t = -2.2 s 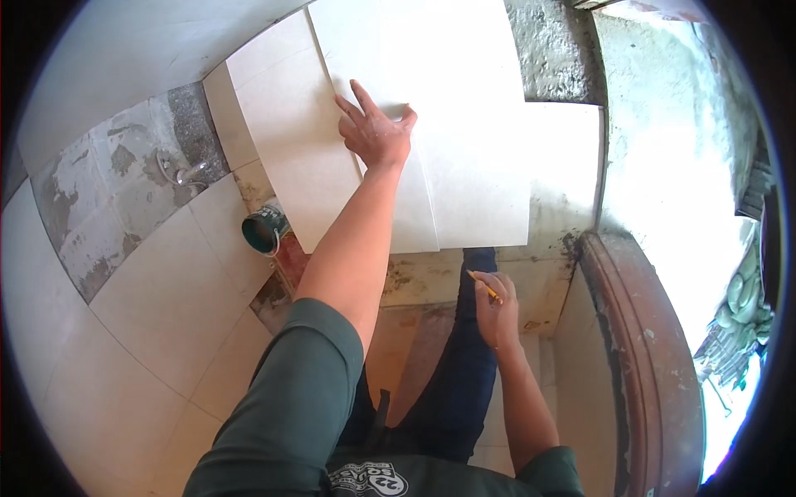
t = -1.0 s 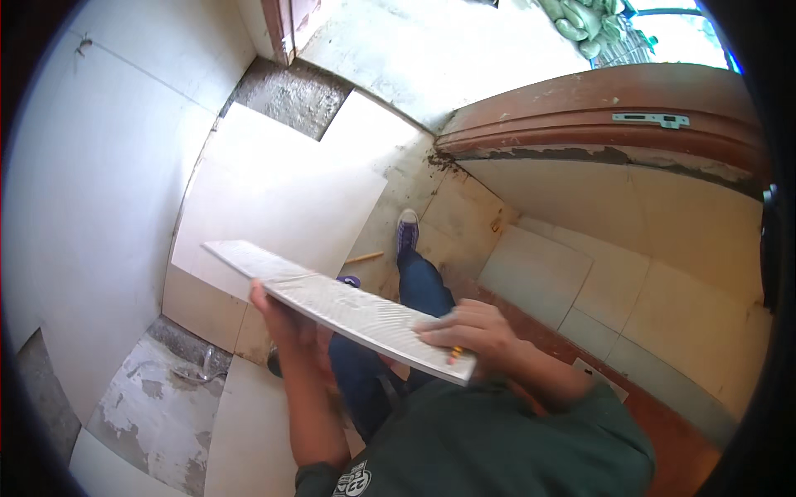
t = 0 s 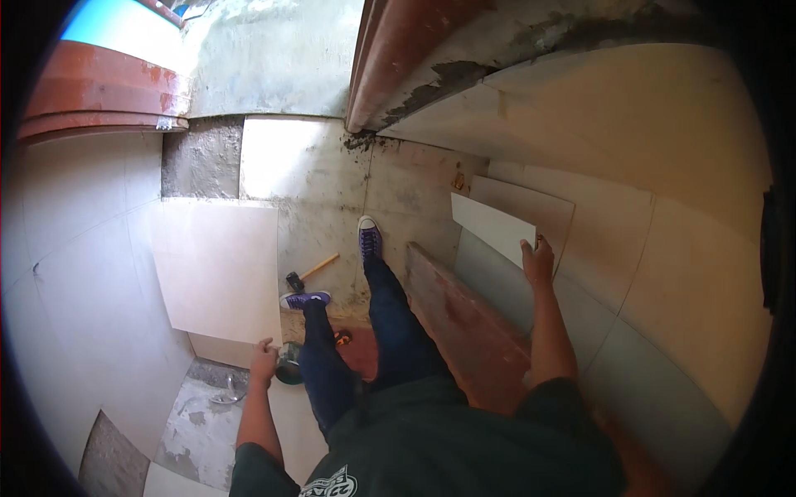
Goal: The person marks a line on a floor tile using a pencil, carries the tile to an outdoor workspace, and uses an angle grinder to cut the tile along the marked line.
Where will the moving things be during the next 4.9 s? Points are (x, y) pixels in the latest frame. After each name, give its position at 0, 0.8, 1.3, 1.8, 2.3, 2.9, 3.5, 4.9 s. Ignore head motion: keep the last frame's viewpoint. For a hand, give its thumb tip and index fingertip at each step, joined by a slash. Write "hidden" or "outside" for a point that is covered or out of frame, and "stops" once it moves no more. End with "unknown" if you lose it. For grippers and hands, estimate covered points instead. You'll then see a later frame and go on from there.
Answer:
yellow pencil: hidden hidden hidden (555, 245) (561, 244) (491, 218) (382, 256) (233, 247)
left hand: (274, 348)/(270, 341) (283, 348)/(279, 342) (292, 337)/(289, 331) (293, 338)/(290, 332) (295, 336)/(293, 330) (306, 343)/(310, 343) (294, 369)/(294, 363) (259, 321)/(268, 313)
right hand: (522, 241)/(531, 235) (534, 242)/(549, 235) (539, 249)/(547, 247) (550, 252)/(556, 247) (553, 251)/(561, 244) (482, 223)/(484, 219) (375, 265)/(382, 269) (231, 253)/(247, 249)

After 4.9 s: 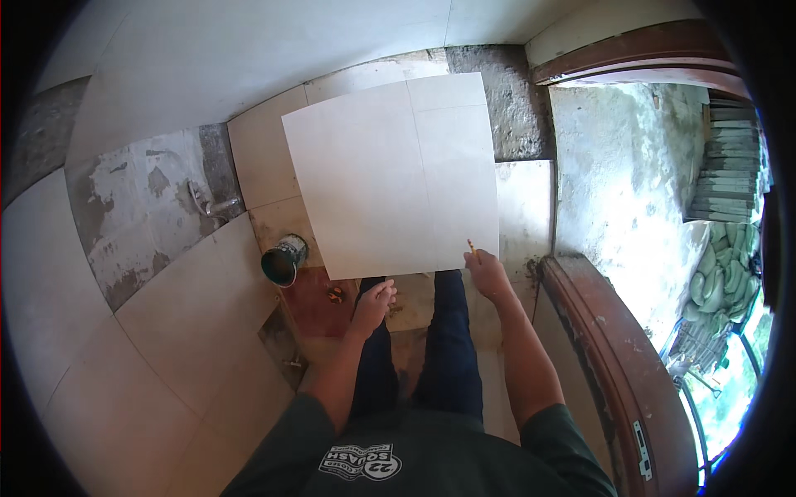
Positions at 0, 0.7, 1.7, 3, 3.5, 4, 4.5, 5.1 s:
yellow pencil: (473, 250) (500, 280) (489, 269) (486, 267) (493, 262) stops
left hand: (388, 288)/(390, 282) (357, 298)/(361, 292) (355, 295)/(358, 289) (350, 293)/(353, 288) (346, 288)/(352, 286) (340, 289)/(345, 288) (338, 292)/(335, 285) (328, 285)/(332, 284)
right hand: (469, 254)/(473, 267) (493, 284)/(496, 287) (483, 275)/(484, 281) (481, 272)/(477, 280) (482, 270)/(478, 277) stops

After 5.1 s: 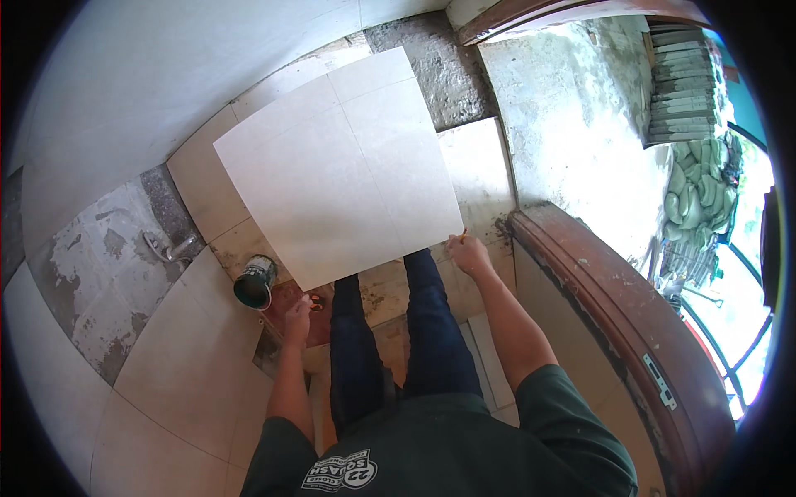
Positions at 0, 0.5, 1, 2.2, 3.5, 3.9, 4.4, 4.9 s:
large square beige floor tile: (342, 170) (342, 170) (338, 170) (346, 333) (396, 319) (502, 269) (572, 237) (613, 184)
yellow pencil: (463, 236) (484, 187) (474, 183) (462, 314) (515, 284) (597, 235) (638, 212) (648, 187)
left hand: (304, 297)/(309, 294) (268, 260)/(267, 263) (265, 232)/(272, 235) (201, 305)/(210, 306) (204, 310)/(208, 311) (253, 287)/(252, 290) (355, 214)/(341, 220) (433, 107)/(406, 124)
right hand: (453, 238)/(456, 250) (470, 184)/(469, 195) (475, 169)/(463, 170) (479, 306)/(463, 305) (541, 275)/(515, 271) (616, 229)/(588, 230) (653, 211)/(632, 211) (658, 182)/(644, 187)

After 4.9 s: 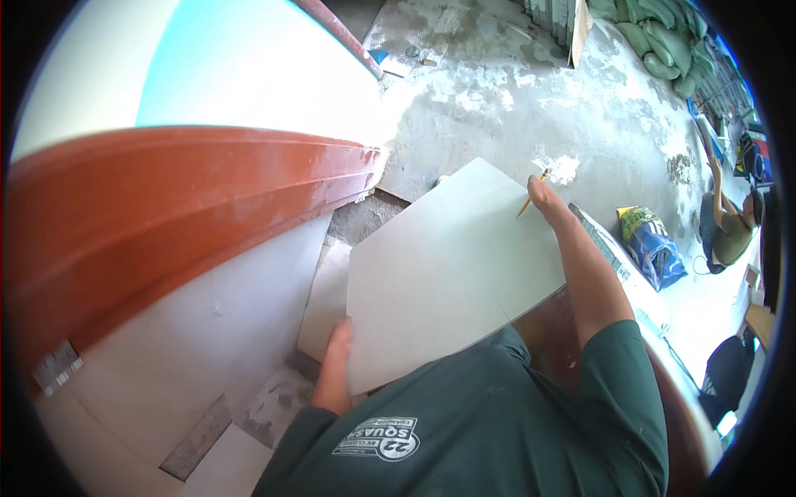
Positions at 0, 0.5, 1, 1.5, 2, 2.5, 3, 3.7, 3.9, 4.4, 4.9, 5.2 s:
large square beige floor tile: (448, 273) (486, 208) (601, 103) hidden hidden hidden hidden hidden hidden hidden hidden hidden
yellow pencil: (532, 194) (573, 154) (681, 125) hidden hidden hidden hidden hidden hidden hidden hidden hidden
left hand: (349, 312)/(354, 318) (361, 236)/(361, 247) (442, 56)/(436, 72) unknown
right hand: (534, 180)/(535, 192) (581, 143)/(573, 153) (690, 115)/(675, 122) unknown

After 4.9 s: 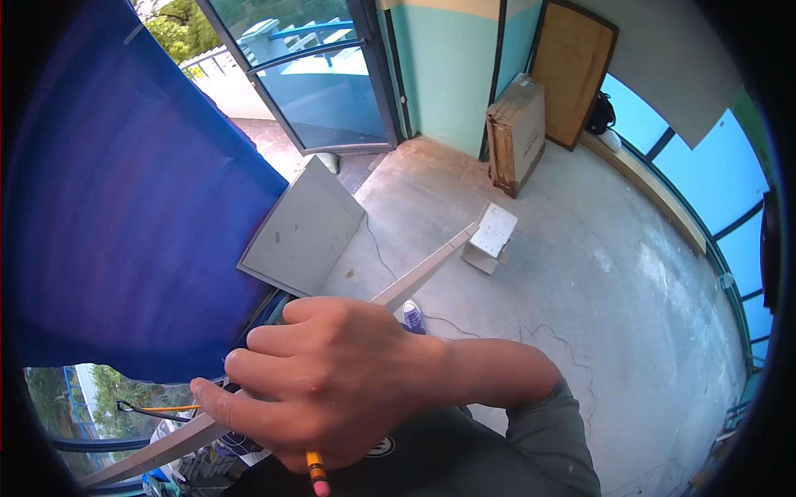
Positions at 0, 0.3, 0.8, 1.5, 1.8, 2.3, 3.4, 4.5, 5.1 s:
large square beige floor tile: (305, 363) (330, 231) (339, 120) (296, 90) (270, 95) (229, 117) (175, 137) (217, 144) (222, 144)
yellow pencil: (316, 472) (350, 163) (359, 19) (290, 9) (258, 20) hidden (166, 95) (217, 120) (218, 134)
left hand: (281, 291)/(293, 278) (274, 233)/(282, 224) (277, 178)/(279, 174) (269, 159)/(269, 162) (256, 161)/(256, 165) (246, 168)/(245, 174) (195, 178)/(196, 183) (214, 173)/(218, 175) (223, 163)/(228, 162)
right hand: (271, 427)/(227, 381) (303, 159)/(278, 135) (333, 28)/(324, 27) (286, 20)/(281, 22) (255, 30)/(251, 34) (223, 51)/(216, 55) (168, 94)/(166, 97) (215, 124)/(218, 122) (218, 135)/(219, 135)

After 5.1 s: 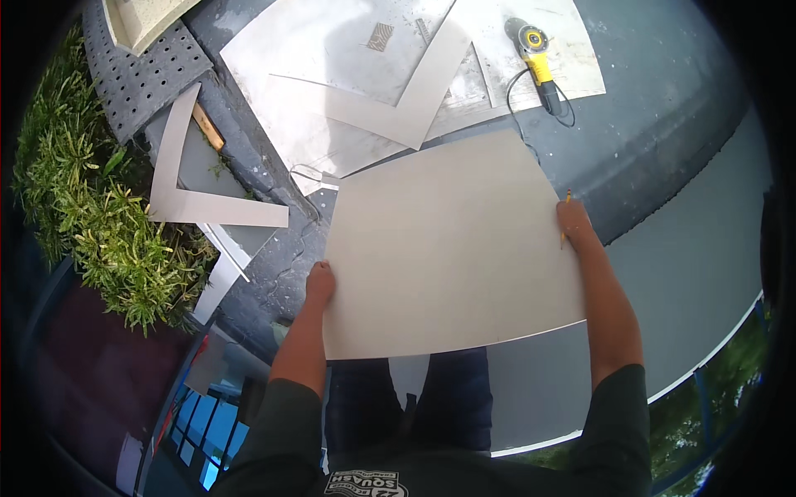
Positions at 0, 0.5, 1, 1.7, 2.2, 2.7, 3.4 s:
large square beige floor tile: (450, 251) (464, 240) (452, 237) (447, 233) (455, 240) (454, 238) (481, 228)
yellow pencil: (566, 217) (581, 205) (569, 201) (567, 196) (584, 209) (580, 208) (587, 203)
L-shaped tile offcut: (408, 122) (408, 122) (408, 122) (408, 122) (408, 122) (391, 111) (316, 52)
left hand: (326, 258)/(326, 266) (336, 249)/(336, 258) (326, 250)/(326, 259) (327, 248)/(331, 257) (353, 147)/(356, 152) (376, 117)/(385, 127) (316, 53)/(329, 52)
right hand: (563, 216)/(564, 214) (572, 203)/(572, 204) (562, 195)/(564, 199) (556, 186)/(559, 193) (569, 190)/(566, 199) (568, 188)/(562, 199) (573, 182)/(574, 194)

